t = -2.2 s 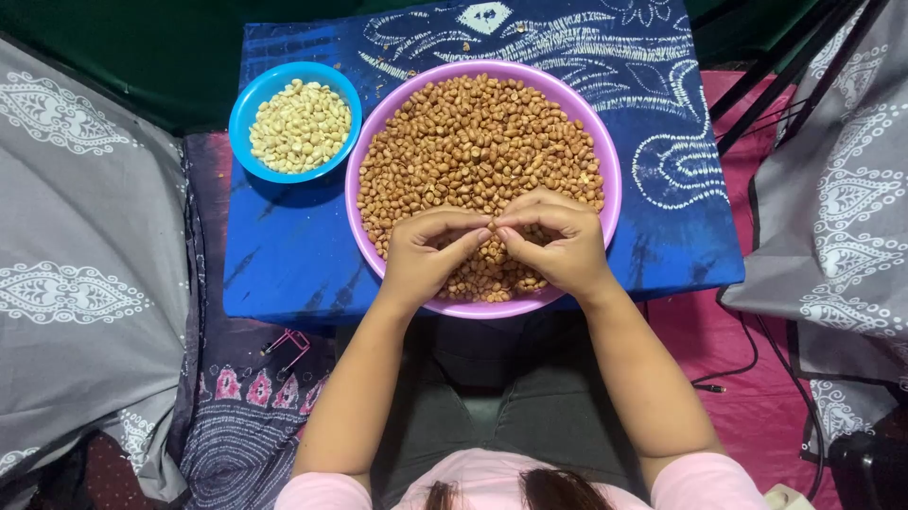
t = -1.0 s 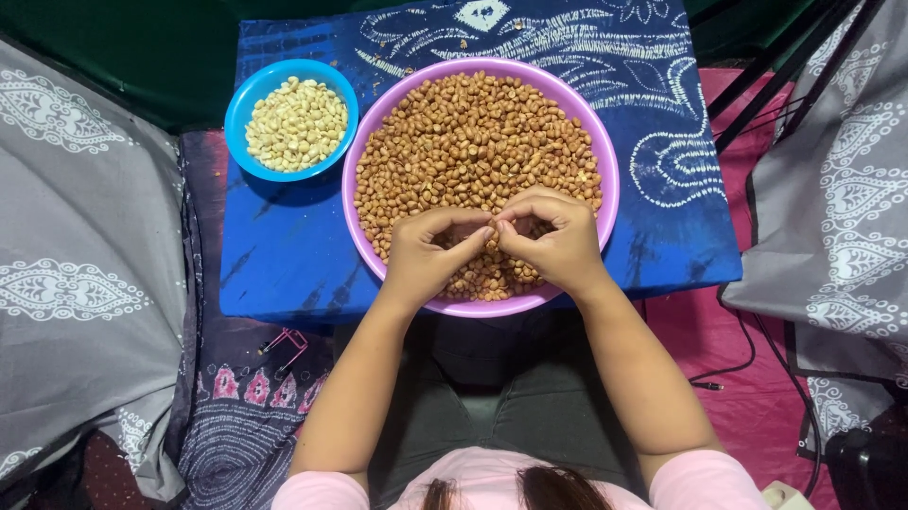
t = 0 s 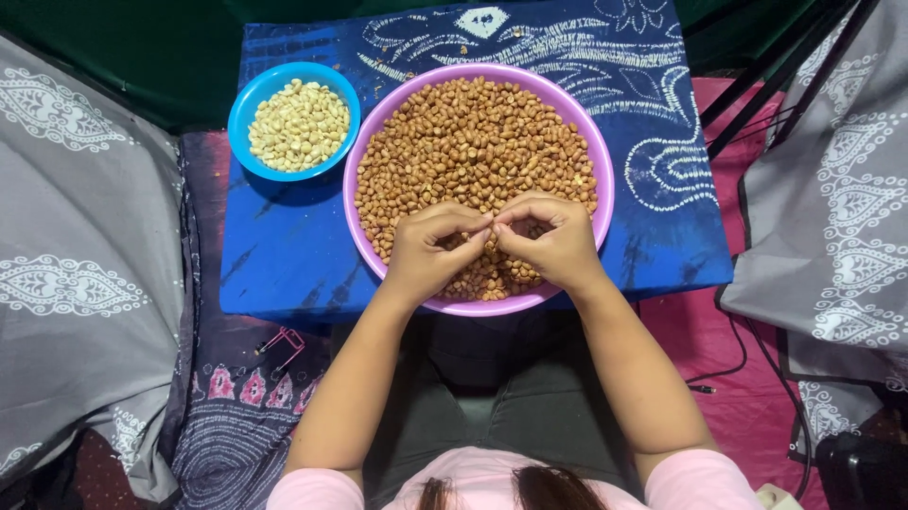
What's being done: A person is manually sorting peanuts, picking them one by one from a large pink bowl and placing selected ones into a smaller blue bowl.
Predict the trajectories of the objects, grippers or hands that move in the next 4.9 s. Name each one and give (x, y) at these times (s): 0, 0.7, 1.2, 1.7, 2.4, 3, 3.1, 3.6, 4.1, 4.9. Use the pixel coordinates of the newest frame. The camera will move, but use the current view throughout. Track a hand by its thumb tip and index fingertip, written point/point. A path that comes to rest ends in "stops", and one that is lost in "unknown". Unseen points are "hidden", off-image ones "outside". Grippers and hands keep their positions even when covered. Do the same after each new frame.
right hand: (495, 229)/(499, 225) (495, 227)/(499, 226) (497, 227)/(501, 224) (496, 231)/(498, 225) (497, 232)/(500, 229) (500, 234)/(504, 236) (498, 232)/(500, 234) (511, 217)/(504, 211) (502, 224)/(500, 220) (503, 225)/(500, 220)

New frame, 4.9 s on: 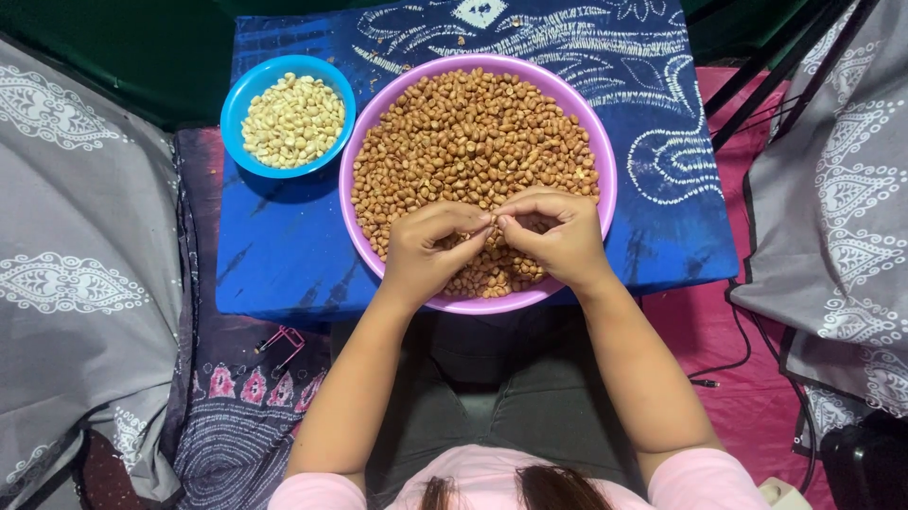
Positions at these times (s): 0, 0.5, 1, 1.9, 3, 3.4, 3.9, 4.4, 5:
left hand: (489, 229)/(485, 227) (488, 232)/(486, 232) (486, 230)/(485, 228) (486, 234)/(483, 234) (489, 233)/(486, 220) (490, 231)/(491, 220) (483, 236)/(484, 222) (485, 238)/(484, 207) (489, 236)/(491, 219)

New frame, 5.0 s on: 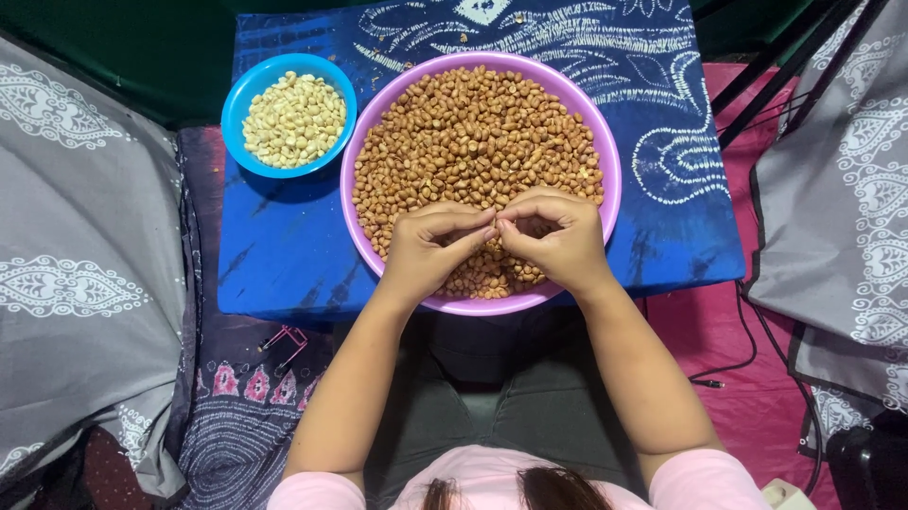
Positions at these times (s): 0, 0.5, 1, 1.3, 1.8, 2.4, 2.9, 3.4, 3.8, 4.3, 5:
peanut: (495, 221) (496, 224) (495, 221) (496, 223) (488, 218) (488, 235) stops
left hand: (491, 234)/(492, 217) (491, 236)/(492, 221) (488, 235)/(491, 215) (491, 236)/(494, 217) (483, 234)/(485, 209) (480, 242)/(488, 228) (486, 243)/(488, 225) (483, 248)/(488, 229) stops
right hand: (498, 222)/(501, 223) (498, 225)/(502, 228) (500, 225)/(502, 222) (497, 226)/(503, 225) (515, 210)/(508, 212) (491, 236)/(496, 231) (503, 231)/(495, 235) (497, 235)/(500, 237) (501, 236)/(498, 243) (498, 241)/(499, 242) (499, 234)/(505, 241)

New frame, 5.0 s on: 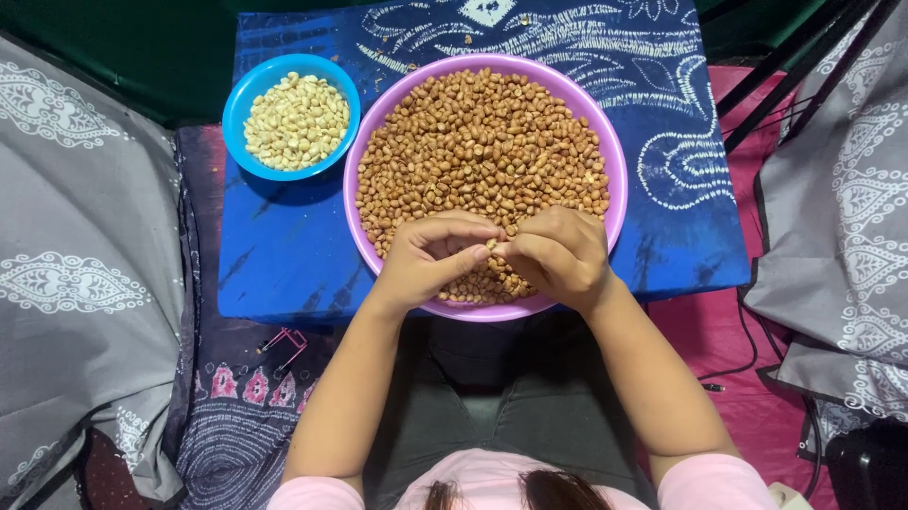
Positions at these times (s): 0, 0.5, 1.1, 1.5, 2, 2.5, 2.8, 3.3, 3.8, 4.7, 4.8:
peanut: (492, 244) (485, 225) (494, 227) (494, 226) (495, 224) (493, 221) (492, 226) (497, 225) (494, 229) (485, 220) (486, 221)
left hand: (488, 255)/(494, 235) (483, 237)/(483, 216) (488, 242)/(484, 219) (489, 239)/(486, 221) (485, 234)/(488, 218) (486, 231)/(485, 212) (491, 233)/(493, 224) (489, 236)/(491, 221) (489, 241)/(490, 224) (481, 228)/(479, 210) (482, 230)/(480, 215)
right hand: (505, 239)/(511, 245) (513, 225)/(498, 221) (503, 223)/(503, 224) (500, 222)/(503, 223) (503, 220)/(505, 226) (500, 220)/(503, 223) (498, 222)/(500, 225) (502, 222)/(505, 229) (500, 228)/(504, 234) (497, 228)/(498, 228) (497, 227)/(498, 225)

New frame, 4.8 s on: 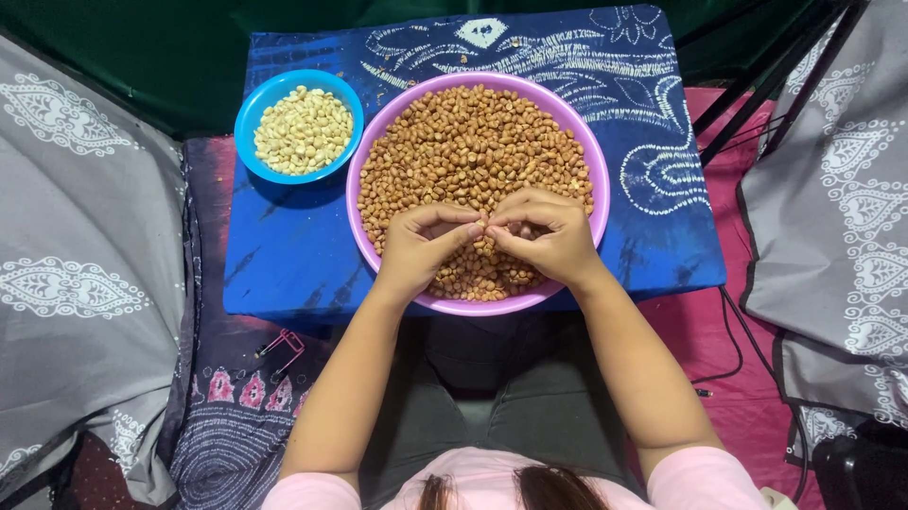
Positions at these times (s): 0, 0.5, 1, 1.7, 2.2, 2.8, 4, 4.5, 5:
right hand: (493, 229)/(494, 226) (493, 229)/(493, 229) (496, 228)/(495, 230) (493, 227)/(495, 232) (491, 226)/(497, 232) (511, 223)/(505, 227) (496, 224)/(496, 224) stops

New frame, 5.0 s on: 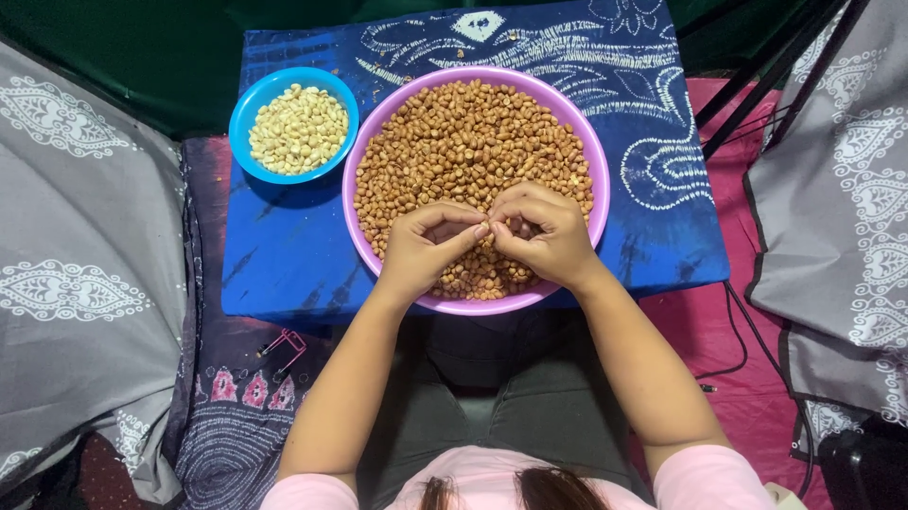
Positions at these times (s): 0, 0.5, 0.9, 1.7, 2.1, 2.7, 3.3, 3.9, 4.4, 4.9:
peanut: (487, 221) (480, 223) (483, 227) (486, 229) (484, 231) (487, 229) (487, 232) (489, 238) stops
left hand: (482, 232)/(482, 217) (476, 230)/(477, 217) (479, 235)/(487, 222) (479, 236)/(487, 223) (479, 238)/(485, 221) (482, 241)/(488, 226) (480, 240)/(490, 228) (483, 250)/(489, 234) (485, 252)/(492, 241) (486, 254)/(495, 240)
right hand: (492, 222)/(494, 225) (493, 220)/(500, 220) (491, 227)/(526, 236) (494, 227)/(531, 256) (496, 226)/(530, 256) (495, 223)/(533, 256) (493, 230)/(531, 256) (496, 231)/(533, 257) stops

